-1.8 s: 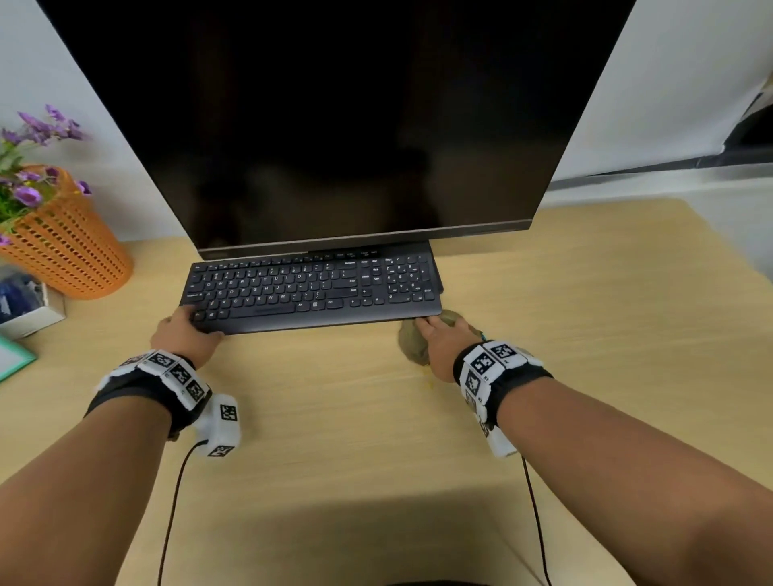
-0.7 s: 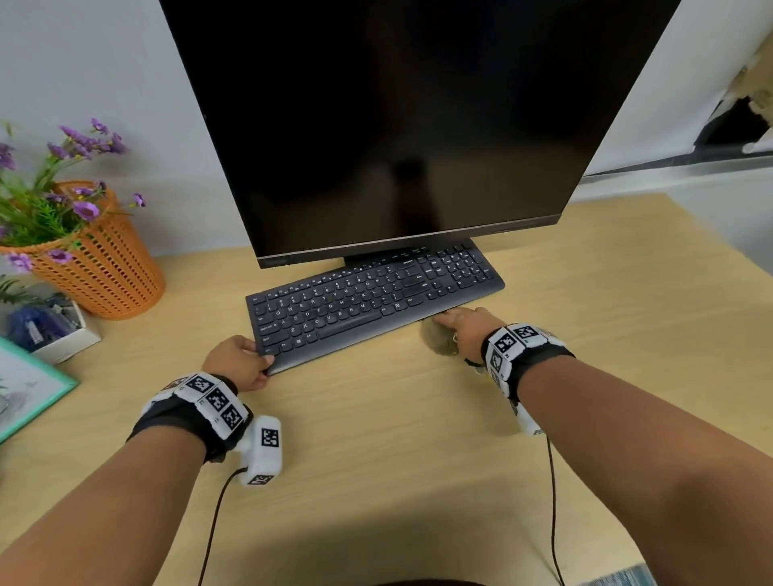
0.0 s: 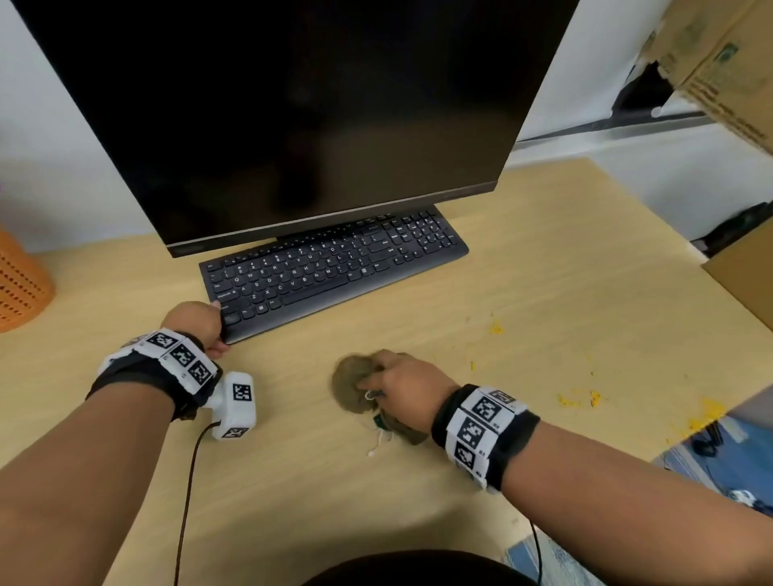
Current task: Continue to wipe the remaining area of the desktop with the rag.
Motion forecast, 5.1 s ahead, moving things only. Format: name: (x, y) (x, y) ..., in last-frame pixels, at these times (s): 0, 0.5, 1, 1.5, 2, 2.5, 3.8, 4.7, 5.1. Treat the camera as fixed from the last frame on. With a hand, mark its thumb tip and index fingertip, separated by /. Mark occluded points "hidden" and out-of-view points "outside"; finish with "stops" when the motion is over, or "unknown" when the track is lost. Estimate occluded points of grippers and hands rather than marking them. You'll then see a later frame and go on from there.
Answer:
black keyboard: (335, 272) (343, 266) (341, 266) (344, 260) (360, 255) (366, 261) stops
olive-brown rag: (366, 391) (427, 348) (435, 349) (400, 363) (431, 338) (468, 327) (370, 379) (401, 365) (420, 371)
left hand: (217, 308)/(221, 321) (223, 299)/(223, 297) (226, 302)/(222, 300) (289, 311)/(246, 273) (307, 305)/(275, 265) (390, 340)/(387, 303) (346, 322)/(358, 291) (351, 346)/(357, 336) (452, 383)/(447, 338)
right hand: (377, 394)/(355, 381) (436, 354)/(422, 336) (445, 355)/(429, 342) (409, 370)/(389, 352) (441, 350)/(431, 328) (472, 355)/(471, 323) (392, 397)/(366, 379) (417, 358)/(421, 332) (470, 371)/(459, 359)

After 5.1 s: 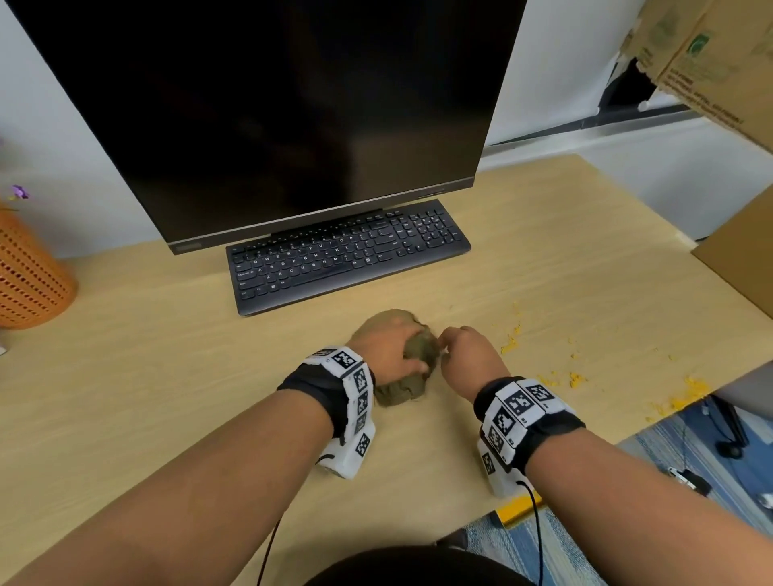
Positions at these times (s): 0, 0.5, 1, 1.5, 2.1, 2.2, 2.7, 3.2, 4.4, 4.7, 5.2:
olive-brown rag: (400, 354) (368, 294) (397, 335) (329, 337) (306, 360) (279, 355) (206, 318) (208, 272) (227, 350) (284, 364) (320, 374)
left hand: (428, 363)/(426, 323) (349, 307)/(366, 282) (403, 363)/(414, 330) (347, 355)/(343, 328) (315, 384)/(322, 345) (291, 378)/(293, 340) (223, 337)/(218, 304) (231, 285)/(225, 261) (249, 369)/(241, 331) (302, 384)/(295, 343) (278, 344)/(279, 318)
right hand: (447, 352)/(439, 343) (429, 374)/(420, 352) (440, 375)/(426, 350) (442, 379)/(430, 347) (439, 376)/(432, 355) (432, 378)/(429, 357) (413, 347)/(401, 321) (413, 353)/(402, 316) (425, 357)/(399, 318) (427, 359)/(401, 320) (360, 367)/(342, 343)

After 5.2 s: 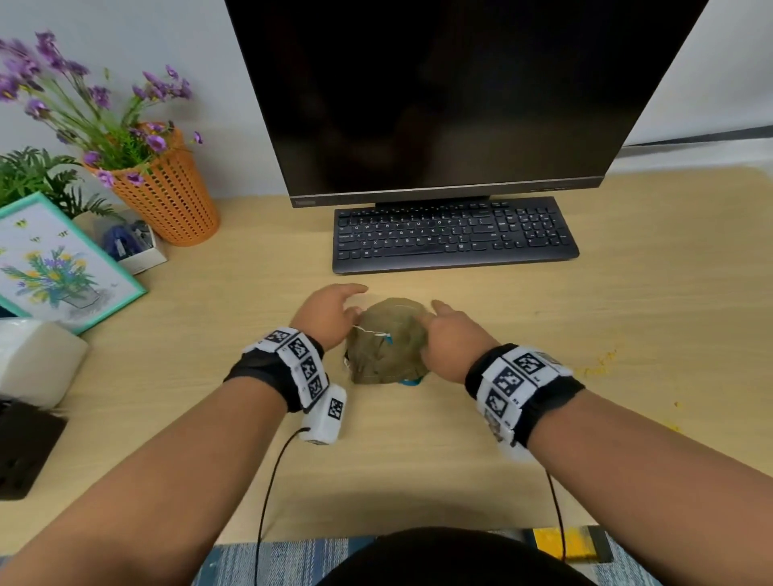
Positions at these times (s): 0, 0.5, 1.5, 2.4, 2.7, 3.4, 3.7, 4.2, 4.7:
olive-brown rag: (389, 342) (407, 350) (439, 380) (409, 417) (513, 380) (572, 363) (577, 338) (586, 317) (590, 342)
left hand: (359, 305)/(365, 282) (356, 346)/(359, 294) (370, 343)/(359, 305) (371, 341)/(361, 294) (373, 340)/(362, 295) (462, 364)/(481, 295) stops
right hand: (428, 345)/(416, 319) (391, 386)/(381, 355) (437, 407)/(431, 391) (430, 442)/(392, 427) (527, 403)/(496, 382) (575, 380)/(550, 352) (573, 356)/(556, 332) (579, 344)/(564, 303) (576, 355)/(565, 332)

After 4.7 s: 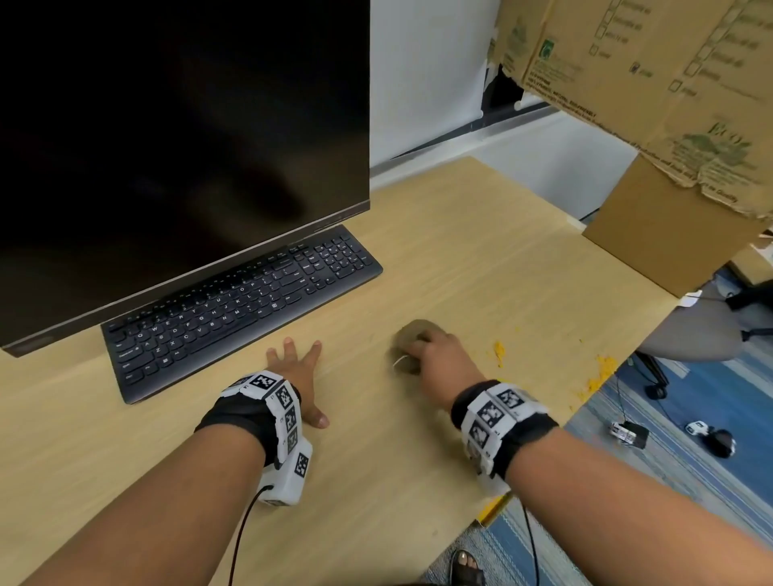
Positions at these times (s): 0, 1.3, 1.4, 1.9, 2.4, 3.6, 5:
olive-brown rag: (419, 346) (416, 362) (405, 352) (447, 301) (430, 276) (600, 323) (518, 319)
left hand: (322, 426)/(316, 340) (378, 402)/(362, 332) (376, 402)/(361, 331) (373, 386)/(355, 319) (373, 371)/(353, 311) (371, 365)/(354, 307) (385, 382)/(361, 331)
right hand: (413, 363)/(398, 345) (422, 378)/(405, 367) (420, 366)/(404, 361) (454, 314)/(443, 310) (416, 292)/(431, 293) (614, 332)/(598, 309) (537, 317)/(499, 308)

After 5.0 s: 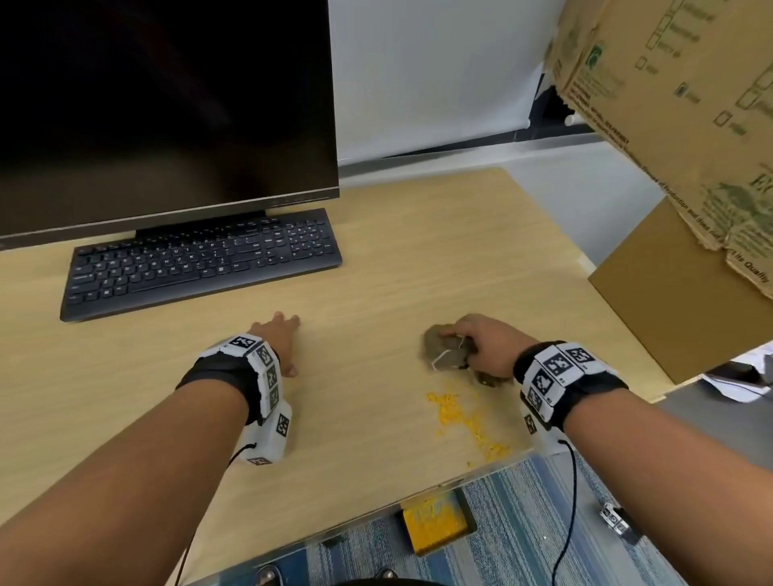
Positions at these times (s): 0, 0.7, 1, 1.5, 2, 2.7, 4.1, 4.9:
olive-brown rag: (454, 350) (453, 408) (470, 438) (428, 355) (445, 433) (500, 394) (501, 459) (475, 433)
left hand: (295, 372)/(296, 316) (314, 368)/(295, 330) (313, 368)/(293, 329) (313, 369)/(294, 330) (313, 368)/(293, 324) (312, 367)/(293, 323) (314, 366)/(293, 322) (268, 345)/(266, 316)
right hand: (473, 354)/(439, 332) (475, 408)/(440, 403) (496, 439)/(459, 431) (441, 361)/(417, 342) (462, 431)/(432, 431) (520, 403)/(489, 386) (523, 452)/(502, 455) (492, 432)/(478, 430)

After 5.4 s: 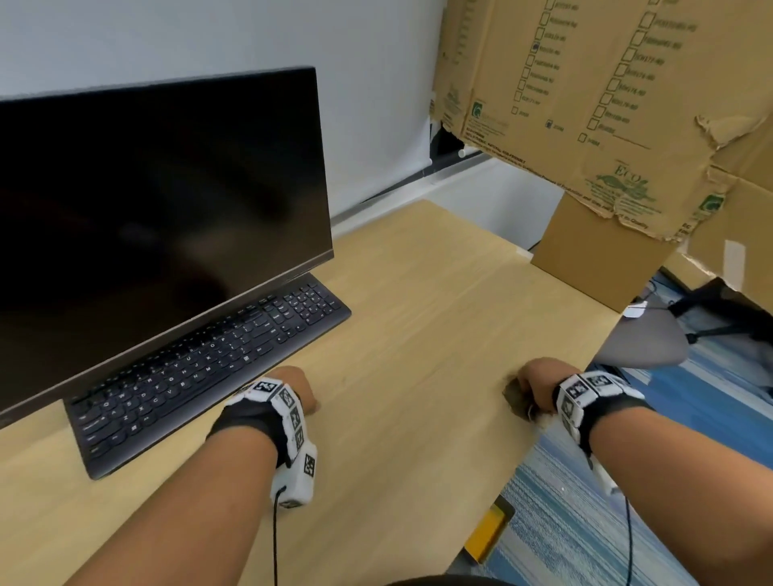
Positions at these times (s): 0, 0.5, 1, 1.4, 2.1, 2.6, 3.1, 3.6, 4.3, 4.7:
olive-brown rag: (522, 396) (520, 388) (483, 387) (464, 342) (473, 287) (469, 265) (417, 274) (409, 264) (332, 266) (343, 241)
left hand: (319, 401)/(298, 406) (315, 404)/(307, 408) (312, 398)/(303, 396) (314, 403)/(314, 403) (353, 385)/(317, 369) (335, 371)/(331, 368) (353, 364)/(296, 348) (345, 339)/(296, 350) stops
right hand: (531, 386)/(527, 391) (535, 395)/(528, 388) (484, 378)/(473, 369) (456, 342)/(454, 324) (483, 293)/(473, 286) (473, 282)/(466, 273) (423, 297)/(413, 275) (411, 286)/(406, 267) (343, 290)/(322, 267) (352, 260)/(339, 244)

